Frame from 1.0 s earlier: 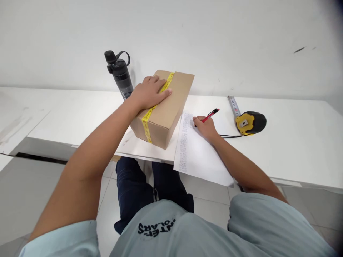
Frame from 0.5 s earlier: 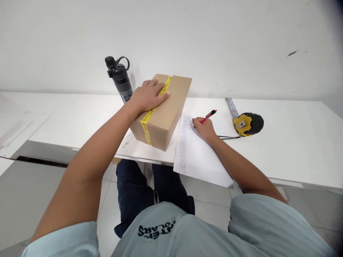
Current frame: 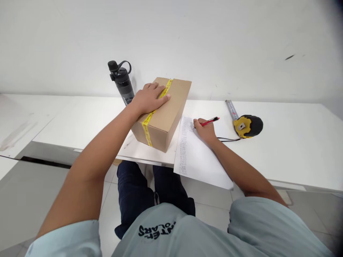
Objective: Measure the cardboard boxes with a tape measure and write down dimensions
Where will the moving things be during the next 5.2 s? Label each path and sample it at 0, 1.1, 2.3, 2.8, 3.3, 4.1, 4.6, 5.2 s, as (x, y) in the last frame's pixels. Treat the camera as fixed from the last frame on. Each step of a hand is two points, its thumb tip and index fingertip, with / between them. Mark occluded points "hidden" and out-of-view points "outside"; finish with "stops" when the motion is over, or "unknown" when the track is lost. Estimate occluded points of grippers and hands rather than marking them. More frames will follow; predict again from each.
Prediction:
brown cardboard box with yellow tape: (162, 114) (162, 114) (162, 114) (159, 123) (160, 128) (158, 123) (161, 123) (164, 123)
yellow and black tape measure: (248, 126) (252, 128) (225, 113) (220, 118) (218, 120) (198, 92) (191, 95) (202, 85)
left hand: (170, 97)/(166, 89) (169, 97)/(166, 88) (170, 99)/(164, 90) (171, 93)/(163, 99) (182, 77)/(170, 89) (151, 81)/(147, 84) (152, 85)/(151, 89) (168, 90)/(166, 82)

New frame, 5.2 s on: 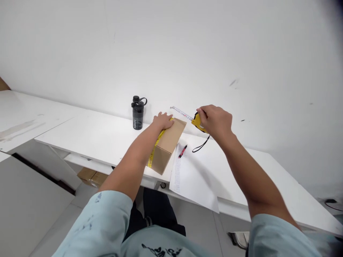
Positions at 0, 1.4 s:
brown cardboard box with yellow tape: (166, 145) (175, 160)
yellow and black tape measure: (200, 121) (200, 150)
left hand: (174, 121)/(172, 116) (171, 124)/(165, 127)
right hand: (199, 110)/(197, 113) (199, 137)/(195, 139)

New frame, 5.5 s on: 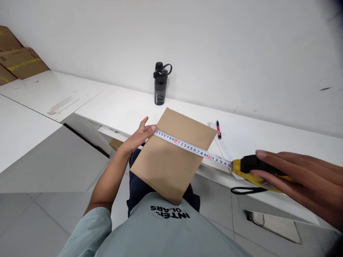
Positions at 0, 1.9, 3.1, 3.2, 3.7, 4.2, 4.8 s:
brown cardboard box with yellow tape: (173, 155) (183, 145) (183, 147) (183, 147) (188, 155) stops
yellow and black tape measure: (260, 171) (275, 155) (264, 152) (263, 151) (232, 137) (240, 142) (263, 160)
left hand: (156, 124)/(147, 117) (177, 115)/(167, 120) (180, 119)/(169, 121) (180, 119)/(169, 120) (188, 126)/(178, 126) stops
right hand: (256, 173)/(259, 155) (271, 148)/(274, 136) (273, 133)/(276, 134) (273, 132)/(275, 133) (229, 124)/(231, 123) (240, 130)/(243, 138) (269, 148)/(265, 154)

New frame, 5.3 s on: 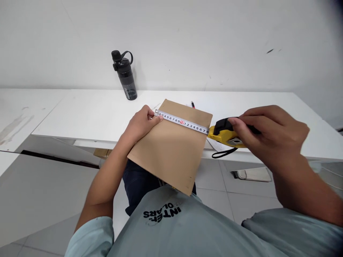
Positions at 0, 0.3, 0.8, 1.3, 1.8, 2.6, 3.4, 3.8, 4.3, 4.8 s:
brown cardboard box with yellow tape: (172, 146) (161, 142) (125, 126) (121, 121) (118, 110) stops
yellow and black tape measure: (231, 133) (215, 126) (157, 105) (190, 113) (175, 110) (181, 109) stops
red and black pen: (193, 105) (193, 105) (193, 105) (193, 105) (193, 105) (193, 105) (212, 99) (211, 108) stops
white sheet of paper with handwriting: (220, 146) (220, 146) (220, 146) (220, 146) (220, 146) (209, 121) (203, 128) stops
left hand: (161, 117)/(153, 118) (152, 115)/(144, 116) (112, 101)/(106, 101) (103, 94)/(96, 105) (170, 101)/(166, 93) (185, 115)/(183, 100) (186, 110)/(182, 103) (185, 113)/(182, 104) (187, 111)/(173, 103) (187, 112)/(173, 106)
right hand: (233, 122)/(230, 125) (214, 114)/(217, 119) (153, 92)/(157, 100) (194, 97)/(196, 107) (174, 99)/(175, 106) (193, 99)/(195, 96) (206, 97)/(206, 99) (206, 98)/(198, 109) (200, 103)/(200, 112) (201, 105)/(201, 112)

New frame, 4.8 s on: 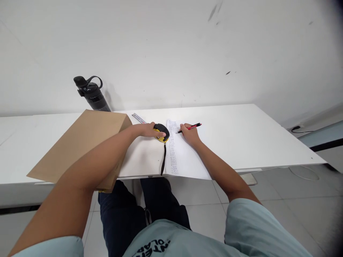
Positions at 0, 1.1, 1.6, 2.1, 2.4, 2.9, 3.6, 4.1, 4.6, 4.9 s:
yellow and black tape measure: (161, 133) (164, 134) (163, 134) (162, 134) (161, 135) (161, 134) (161, 134) (163, 135) (165, 137) (167, 138)
red and black pen: (190, 128) (191, 128) (190, 128) (192, 127) (191, 127) (192, 127) (192, 127) (187, 132) (175, 129) (172, 127)
left hand: (167, 135)/(154, 128) (167, 141)/(160, 129) (167, 143)/(158, 129) (168, 142)/(155, 126) (169, 137)/(152, 130) (168, 136)/(152, 129) (168, 136)/(152, 130) (169, 138)/(154, 130) (169, 147)/(162, 132) (170, 150)/(162, 134)
right hand: (180, 125)/(182, 132) (182, 125)/(182, 132) (181, 125)/(182, 132) (182, 124)/(184, 131) (181, 125)/(182, 132) (182, 122)/(184, 131) (181, 123)/(186, 132) (179, 126)/(178, 131) (176, 130)/(172, 123) (173, 129)/(170, 124)

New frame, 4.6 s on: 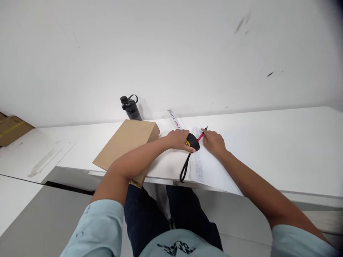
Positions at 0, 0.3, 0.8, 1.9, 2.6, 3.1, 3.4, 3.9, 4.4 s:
brown cardboard box with yellow tape: (128, 146) (128, 146) (128, 146) (128, 146) (128, 146) (128, 146) (128, 146) (134, 156) (139, 153)
yellow and black tape measure: (192, 143) (193, 144) (193, 147) (156, 126) (152, 132) (153, 133) (153, 133) (155, 134) (160, 116)
red and black pen: (202, 135) (198, 132) (186, 144) stops
left hand: (196, 153)/(188, 138) (197, 156)/(189, 139) (199, 147)/(186, 141) unknown
right hand: (205, 137)/(201, 130) (201, 136)/(198, 131) (189, 153)/(195, 138) (159, 129)/(158, 115) (155, 138)/(147, 127) (156, 138)/(148, 128) (156, 138)/(147, 129) (157, 139)/(147, 130) (160, 119)/(161, 105)

